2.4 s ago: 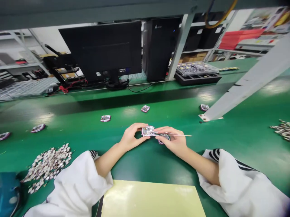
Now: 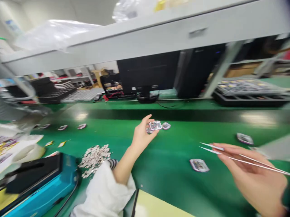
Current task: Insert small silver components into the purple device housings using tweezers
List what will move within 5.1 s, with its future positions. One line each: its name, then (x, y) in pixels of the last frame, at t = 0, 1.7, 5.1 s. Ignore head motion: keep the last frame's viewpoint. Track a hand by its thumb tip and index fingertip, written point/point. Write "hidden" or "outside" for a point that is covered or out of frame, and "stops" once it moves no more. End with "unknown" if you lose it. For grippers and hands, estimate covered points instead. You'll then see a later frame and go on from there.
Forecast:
purple device housing: (155, 125) (149, 129) (149, 129)
purple device housing: (150, 130) outside hidden
left hand: (158, 131)/(152, 116) outside unknown

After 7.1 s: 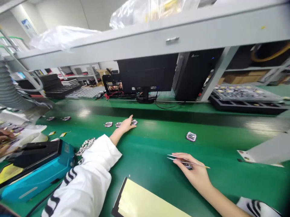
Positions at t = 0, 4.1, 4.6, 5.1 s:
metal tweezers: (188, 162) hidden hidden (207, 180)
purple device housing: (134, 122) (110, 119) stops
purple device housing: (119, 125) (182, 183) (183, 183) (184, 164)
left hand: (134, 125)/(132, 115) (210, 207)/(191, 179) (195, 209)/(197, 173) (192, 187)/(185, 165)

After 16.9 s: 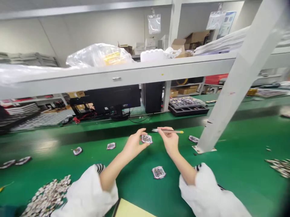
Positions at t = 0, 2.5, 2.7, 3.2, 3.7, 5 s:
metal tweezers: (168, 131) (132, 203) (129, 203) (123, 204) (116, 205) hidden
purple device housing: (146, 139) (111, 187) (111, 186) (112, 189) (108, 192) (106, 193)
left hand: (149, 145)/(147, 130) (116, 207)/(106, 190) (117, 207)/(107, 190) (115, 209)/(107, 182) (113, 204)/(105, 185) (113, 210)/(103, 186)

